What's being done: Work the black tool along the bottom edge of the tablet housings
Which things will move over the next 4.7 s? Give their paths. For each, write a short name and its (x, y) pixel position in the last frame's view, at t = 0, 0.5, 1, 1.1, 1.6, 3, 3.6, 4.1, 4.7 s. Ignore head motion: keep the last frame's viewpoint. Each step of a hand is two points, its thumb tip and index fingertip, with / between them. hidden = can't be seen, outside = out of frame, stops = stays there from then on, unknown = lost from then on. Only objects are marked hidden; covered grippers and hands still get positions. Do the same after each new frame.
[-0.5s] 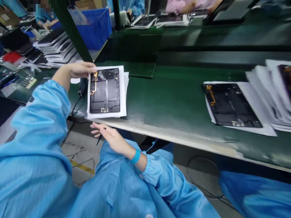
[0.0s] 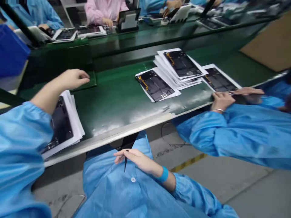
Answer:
black pointed tool: (126, 160) (155, 149) (170, 120) (168, 119) (141, 114) (134, 109) (134, 109) (130, 112) (128, 112)
black tablet housing on white sheet: (155, 85) (156, 85) (153, 92) (145, 97) (116, 113) (120, 107) stops
left hand: (87, 80)/(89, 81) (145, 76)/(141, 73) (134, 86)/(136, 86) (123, 91)/(126, 91) (98, 98)/(96, 101) (117, 127)/(117, 118) (126, 125)/(130, 123) (126, 124)/(126, 121) (127, 125)/(127, 123)
right hand: (123, 151)/(111, 156) (156, 139)/(141, 142) (176, 111)/(164, 114) (173, 110)/(161, 114) (140, 107)/(134, 112) (130, 106)/(131, 114) (131, 106)/(133, 114) (126, 110)/(129, 116) (121, 113)/(128, 118)

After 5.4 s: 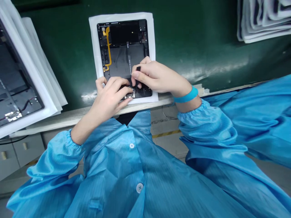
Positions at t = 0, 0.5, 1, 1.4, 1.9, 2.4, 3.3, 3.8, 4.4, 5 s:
black pointed tool: (137, 75) (136, 77) (134, 75) (137, 73) (160, 71) (160, 76) (154, 82) (150, 86) stops
left hand: (131, 96)/(131, 92) (132, 96)/(130, 90) (132, 96)/(132, 93) (132, 96)/(132, 93) (131, 96)/(133, 94) (127, 97)/(136, 95) (136, 89)/(132, 93) (133, 89)/(129, 91) (134, 87)/(127, 89) (137, 87)/(130, 92)
right hand: (126, 75)/(134, 86) (130, 77)/(133, 87) (124, 74)/(131, 86) (126, 73)/(135, 85) (155, 65)/(147, 80) (157, 72)/(149, 82) (158, 74)/(143, 84) (153, 79)/(139, 86) (154, 79)/(141, 87) (147, 85)/(139, 90)

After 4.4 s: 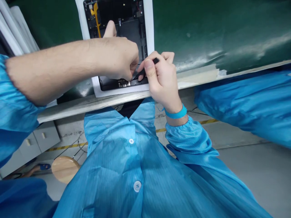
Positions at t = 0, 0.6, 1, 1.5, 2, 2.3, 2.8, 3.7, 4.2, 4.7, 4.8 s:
black pointed tool: (145, 70) (143, 71) (144, 67) (143, 68) (143, 68) (141, 71) (144, 66) (149, 65) (159, 58) stops
left hand: (131, 75)/(123, 77) (132, 74)/(125, 80) (121, 88)/(131, 85) (127, 83)/(127, 86) (126, 86)/(125, 83) (124, 85)/(124, 82) (123, 86)/(131, 83) (124, 86)/(134, 83) (136, 72)/(132, 76) (140, 72)/(128, 73) (141, 72)/(128, 72)
right hand: (145, 59)/(135, 73) (139, 68)/(134, 77) (140, 63)/(135, 75) (140, 62)/(135, 74) (139, 63)/(133, 75) (138, 67)/(132, 76) (141, 55)/(138, 72) (152, 54)/(142, 69) (164, 49)/(145, 59) (170, 41)/(149, 61) (171, 40)/(151, 60)

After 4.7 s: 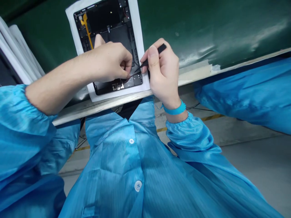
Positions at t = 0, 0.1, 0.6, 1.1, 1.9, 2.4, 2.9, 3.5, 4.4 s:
black pointed tool: (148, 61) (149, 60) (149, 60) (149, 60) (141, 65) (141, 64) (146, 61) (141, 66) (148, 51)
left hand: (133, 74)/(122, 76) (134, 74)/(122, 75) (134, 75)/(122, 76) (130, 75)/(123, 76) (127, 75)/(127, 80) (122, 89)/(129, 81) (124, 87)/(133, 82) (127, 84)/(130, 76) (118, 86)/(127, 71)
right hand: (153, 45)/(139, 63) (154, 43)/(140, 63) (153, 42)/(142, 63) (153, 42)/(143, 64) (140, 53)/(135, 71) (139, 52)/(137, 69) (148, 51)/(138, 65) (146, 47)/(136, 67) (136, 42)/(140, 35)

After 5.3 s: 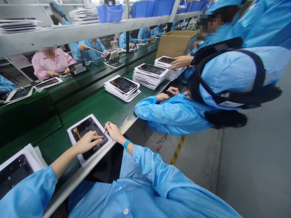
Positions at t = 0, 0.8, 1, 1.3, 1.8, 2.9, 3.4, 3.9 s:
black pointed tool: (107, 128) (108, 124) (112, 126) (112, 127) (110, 132) hidden hidden (129, 113)
black tablet housing on white sheet: (90, 137) (90, 137) (90, 137) (89, 135) (91, 139) (24, 186) (15, 192) (15, 192)
left hand: (102, 139)/(104, 138) (93, 141)/(96, 136) (71, 154)/(72, 147) (72, 151)/(75, 149) (81, 139)/(84, 140) outside unknown
right hand: (100, 126)/(102, 127) (107, 119)/(109, 129) (108, 120)/(113, 128) (106, 122)/(112, 128) (103, 129)/(104, 133) (39, 167)/(37, 167) (64, 157)/(63, 153) (125, 109)/(125, 109)

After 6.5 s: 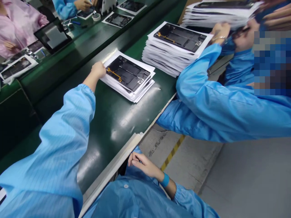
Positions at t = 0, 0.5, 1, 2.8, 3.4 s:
black pointed tool: (138, 159) (153, 117) (144, 88) hidden (143, 88)
black tablet housing on white sheet: (128, 73) (125, 73) (123, 78) (123, 74) (124, 77)
left hand: (106, 69)/(106, 69) (104, 63)/(100, 62) unknown
right hand: (131, 160)/(136, 164) (144, 111)/(146, 118) (135, 88)/(142, 90) unknown

